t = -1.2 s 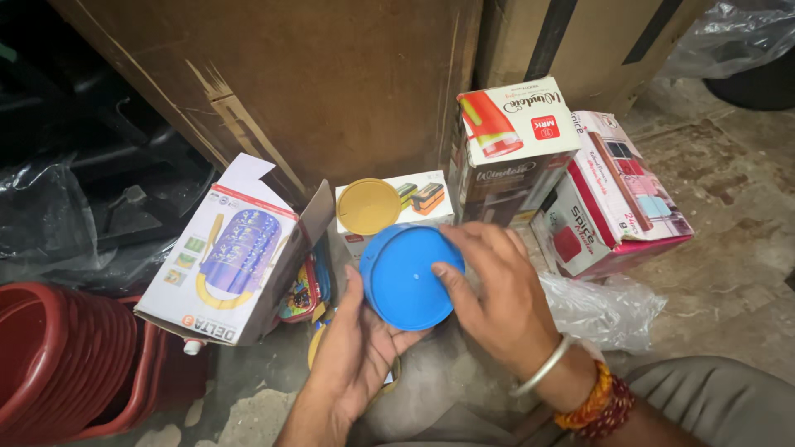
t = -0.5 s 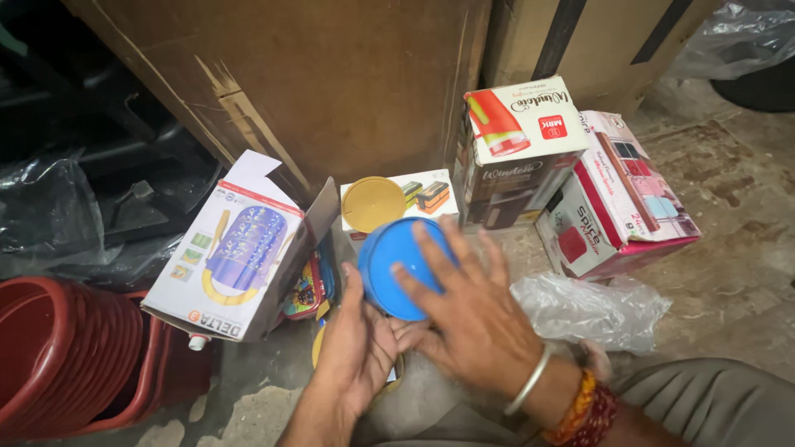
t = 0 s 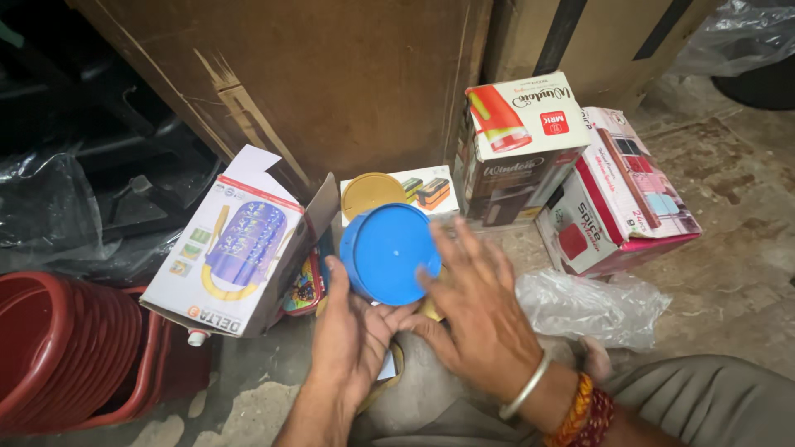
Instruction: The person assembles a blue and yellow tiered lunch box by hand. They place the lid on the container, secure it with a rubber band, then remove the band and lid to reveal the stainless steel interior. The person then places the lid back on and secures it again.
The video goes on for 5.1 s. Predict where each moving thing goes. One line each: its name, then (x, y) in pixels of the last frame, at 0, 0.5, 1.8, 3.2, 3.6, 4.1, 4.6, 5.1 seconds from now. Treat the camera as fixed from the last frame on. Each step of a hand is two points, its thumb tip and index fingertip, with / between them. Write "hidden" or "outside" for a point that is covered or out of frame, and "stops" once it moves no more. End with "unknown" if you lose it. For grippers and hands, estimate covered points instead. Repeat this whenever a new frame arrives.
blue round lunch box container with yellow rim: (391, 253) (394, 254) (404, 259) (415, 257) (429, 247) (419, 272) (393, 274) (403, 282)
left hand: (328, 259)/(383, 252) (332, 255)/(385, 246) (341, 256)/(395, 248) (383, 270)/(413, 272) (433, 296)/(416, 290) (421, 300)/(423, 291) (372, 272)/(387, 269) (375, 263)/(399, 265)
right hand: (406, 328)/(419, 271) (422, 297)/(432, 255) (428, 294)/(440, 276) (444, 266)/(447, 253) (455, 257)/(446, 257) (442, 273)/(434, 274) (423, 304)/(422, 295) (423, 314)/(425, 303)

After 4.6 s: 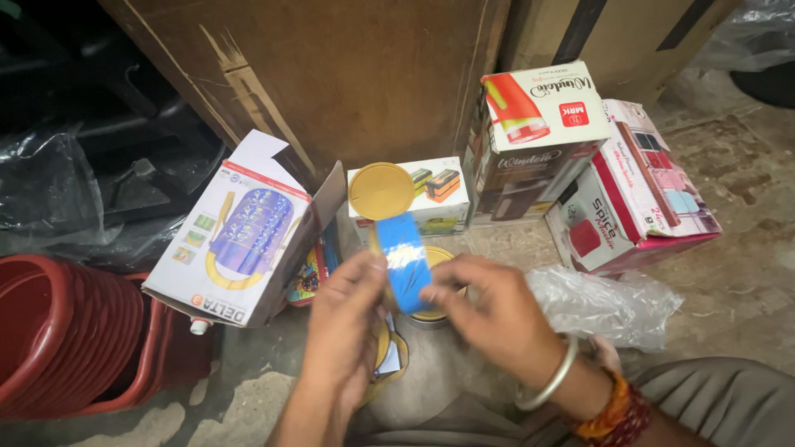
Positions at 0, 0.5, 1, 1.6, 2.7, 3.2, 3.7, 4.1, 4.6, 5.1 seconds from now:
blue round lunch box container with yellow rim: (401, 262) (411, 270) (427, 254) (439, 256) (416, 251) (404, 258) (446, 249) (448, 265) (405, 278) (400, 282)
left hand: (380, 259)/(396, 256) (383, 250)/(407, 253) (423, 280)/(429, 274) (432, 282)/(438, 274) (369, 261)/(394, 260) (341, 255)/(358, 245) (419, 270)/(424, 265) (416, 272)/(423, 269) (353, 257)/(386, 272) (356, 257)/(380, 287)
right hand: (432, 293)/(431, 284) (431, 303)/(433, 292) (447, 269)/(439, 262) (471, 248)/(453, 248) (421, 307)/(427, 290) (483, 253)/(474, 233) (468, 244)/(458, 224) (459, 243)/(467, 210) (422, 283)/(435, 232) (392, 354)/(403, 269)

